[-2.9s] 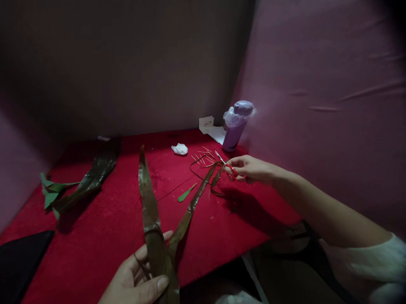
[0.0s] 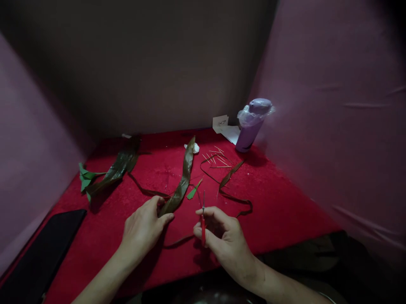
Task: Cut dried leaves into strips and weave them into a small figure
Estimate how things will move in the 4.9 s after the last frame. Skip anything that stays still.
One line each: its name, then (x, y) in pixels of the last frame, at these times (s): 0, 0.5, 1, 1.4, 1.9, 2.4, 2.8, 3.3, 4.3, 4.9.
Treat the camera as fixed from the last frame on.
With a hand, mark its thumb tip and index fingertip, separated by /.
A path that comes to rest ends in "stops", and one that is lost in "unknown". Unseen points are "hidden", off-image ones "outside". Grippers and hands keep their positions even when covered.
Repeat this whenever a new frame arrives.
red-handled scissors: (203, 224) (197, 232) (215, 256) (213, 255) (212, 253) (213, 252) (213, 251) (212, 248) (214, 257) (213, 253)
long split dried leaf: (176, 198) (179, 197) (192, 203) (193, 203) (193, 203) (195, 207) (197, 210) stops
left hand: (171, 211)/(165, 204) (181, 213)/(177, 213) (201, 221)/(200, 219) (203, 219)/(197, 219) (202, 219)/(196, 219) (204, 225)/(198, 223) (206, 227)/(200, 226) (205, 231)/(200, 229) (200, 213)/(199, 219) (200, 215)/(200, 222)
right hand: (196, 229)/(196, 218) (186, 242)/(191, 234) (204, 267)/(207, 258) (203, 267)/(205, 256) (203, 264)/(204, 256) (202, 270)/(202, 258) (203, 269)/(202, 258) (201, 261)/(202, 259) (205, 276)/(209, 262) (203, 265)/(207, 258)

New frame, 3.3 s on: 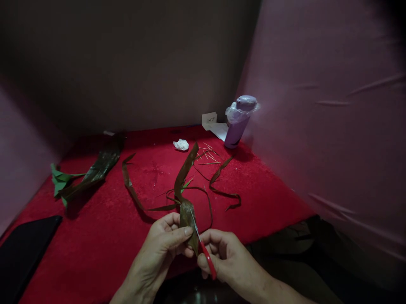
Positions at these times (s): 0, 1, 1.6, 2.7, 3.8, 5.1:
red-handled scissors: (202, 244) (204, 252) (203, 249) (205, 237) (206, 222) (203, 228)
long split dried leaf: (186, 209) (188, 209) (189, 210) (195, 211) (199, 211) (194, 198)
left hand: (195, 228)/(190, 226) (190, 210)/(189, 216) (190, 212)/(190, 219) (197, 219)/(196, 225) (202, 225)/(202, 235) (196, 197)/(189, 203)
right hand: (191, 258)/(193, 256) (195, 273)/(200, 258) (194, 262)/(197, 254) (194, 245)/(202, 237) (197, 230)/(202, 224) (190, 235)/(199, 225)

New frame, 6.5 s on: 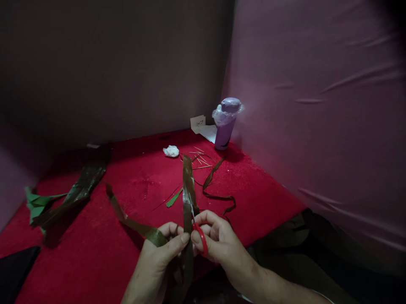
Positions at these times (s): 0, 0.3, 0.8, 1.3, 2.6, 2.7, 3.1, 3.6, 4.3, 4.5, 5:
red-handled scissors: (196, 227) (195, 225) (192, 218) (187, 190) (176, 202) (176, 203) (172, 206) (169, 209) (169, 206) (171, 202) (172, 196)
long split dried leaf: (188, 220) (187, 218) (184, 218) (179, 202) (168, 189) stops
left hand: (191, 232)/(183, 241) (191, 233)/(183, 243) (189, 236)/(179, 248) (183, 208)/(175, 217) (168, 184)/(165, 187) (168, 186)/(164, 188) (164, 184)/(161, 189) (162, 186)/(160, 192) (164, 188)/(162, 198) (166, 191)/(164, 200) (169, 194)/(166, 201)
right hand: (189, 237)/(194, 227) (187, 235)/(193, 225) (184, 227)/(191, 219) (182, 189)/(186, 205) (166, 210)/(177, 200) (164, 210)/(176, 198) (159, 214)/(166, 202) (156, 217)/(166, 206) (156, 213)/(166, 203) (157, 209)/(168, 200) (160, 200)/(171, 195)

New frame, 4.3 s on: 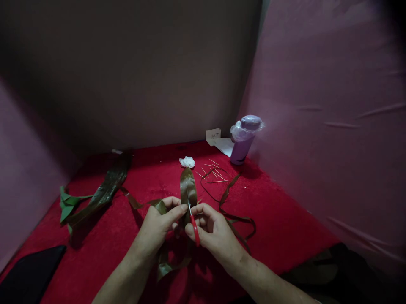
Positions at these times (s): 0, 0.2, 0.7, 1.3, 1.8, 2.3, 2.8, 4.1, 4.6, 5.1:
red-handled scissors: (193, 222) (195, 219) (196, 212) (202, 204) (209, 195) (216, 187) (217, 182) (240, 163) (239, 167) (206, 180)
long split dried leaf: (187, 203) (189, 203) (189, 204) (193, 205) (198, 212) (203, 217) (203, 218) hidden hidden (145, 209)
left hand: (188, 203)/(185, 212) (190, 205)/(187, 214) (193, 210)/(189, 216) (197, 213)/(192, 221) (201, 221)/(193, 227) (204, 229)/(194, 233) (203, 233)/(195, 236) unknown
right hand: (181, 229)/(188, 218) (183, 225)/(191, 215) (187, 216)/(194, 210) (195, 206)/(198, 202) (204, 194)/(207, 194) (210, 185)/(213, 186) (212, 180)/(215, 181) (232, 161)/(237, 163) (247, 175)/(243, 170) (213, 177)/(207, 180)

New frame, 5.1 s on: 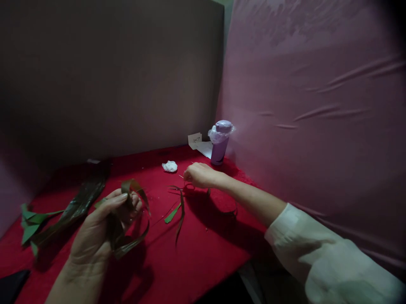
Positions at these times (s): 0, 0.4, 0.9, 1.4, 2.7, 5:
red-handled scissors: (187, 182) (175, 206) stops
long split dried leaf: (124, 211) (123, 214) (123, 215) (133, 219) (133, 94) (128, 154)
thin dried leaf strip: (209, 196) (214, 208) (216, 179) (209, 190) (210, 198) (210, 198)
left hand: (131, 196)/(126, 195) (130, 197)/(127, 195) (134, 197)/(135, 196) (140, 196)/(138, 194) (106, 191)/(110, 192) unknown
right hand: (193, 178)/(188, 181) (192, 189)/(189, 191) (214, 197)/(212, 197) (205, 184)/(203, 186) (141, 73)/(133, 75) (145, 152)/(144, 149)

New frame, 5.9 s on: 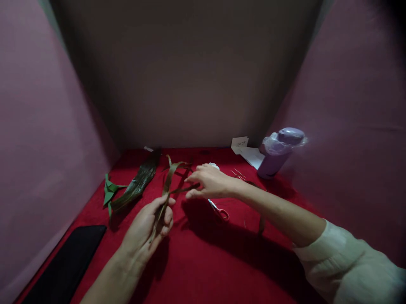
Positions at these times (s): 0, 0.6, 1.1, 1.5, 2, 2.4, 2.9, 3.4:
long split dried leaf: (166, 190) (181, 191) (171, 190) (178, 195) (174, 197) (175, 198) (173, 202) (174, 203)
left hand: (168, 197)/(175, 203) (183, 211)/(189, 220) (176, 208)/(181, 213) (184, 211)/(187, 217) (183, 211)/(184, 217) (183, 212)/(186, 224) (184, 217)/(185, 226) (184, 216)/(185, 224)
right hand: (187, 189)/(188, 188) (176, 170)/(172, 161) (192, 163)/(189, 164) (208, 174)/(204, 168) (216, 209)/(217, 206) (209, 200)/(212, 204) (207, 201)/(216, 211) (201, 208)/(201, 210)

